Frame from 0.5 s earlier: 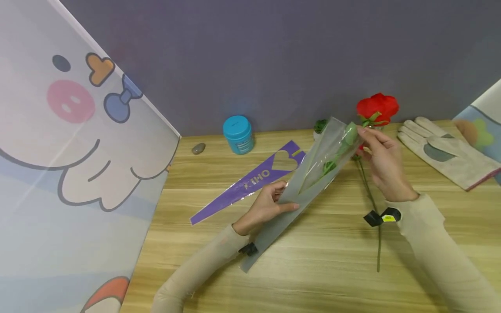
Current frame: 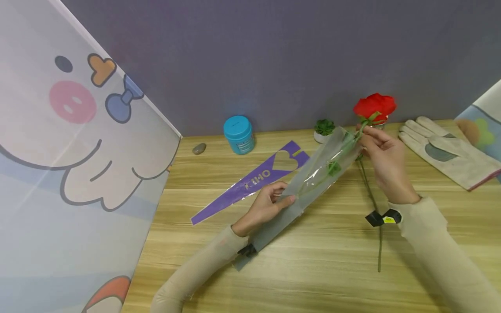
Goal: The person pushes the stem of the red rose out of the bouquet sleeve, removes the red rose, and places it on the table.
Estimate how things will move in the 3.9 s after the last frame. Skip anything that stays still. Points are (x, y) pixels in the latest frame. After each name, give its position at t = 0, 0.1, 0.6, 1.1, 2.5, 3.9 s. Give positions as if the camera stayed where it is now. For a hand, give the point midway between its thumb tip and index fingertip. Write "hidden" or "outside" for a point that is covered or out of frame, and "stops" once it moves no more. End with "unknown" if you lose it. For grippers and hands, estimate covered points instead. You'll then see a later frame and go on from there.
large red rose with leaves: (355, 139) (356, 139) (368, 128) (387, 119) (420, 138) (395, 181)
translucent gray bouquet sleeve: (304, 190) (304, 191) (300, 188) (294, 188) (267, 190) (270, 191)
left hand: (296, 200) (296, 199) (290, 193) (280, 191) (252, 192) (254, 197)
right hand: (365, 129) (364, 131) (379, 123) (401, 110) (436, 124) (398, 169)

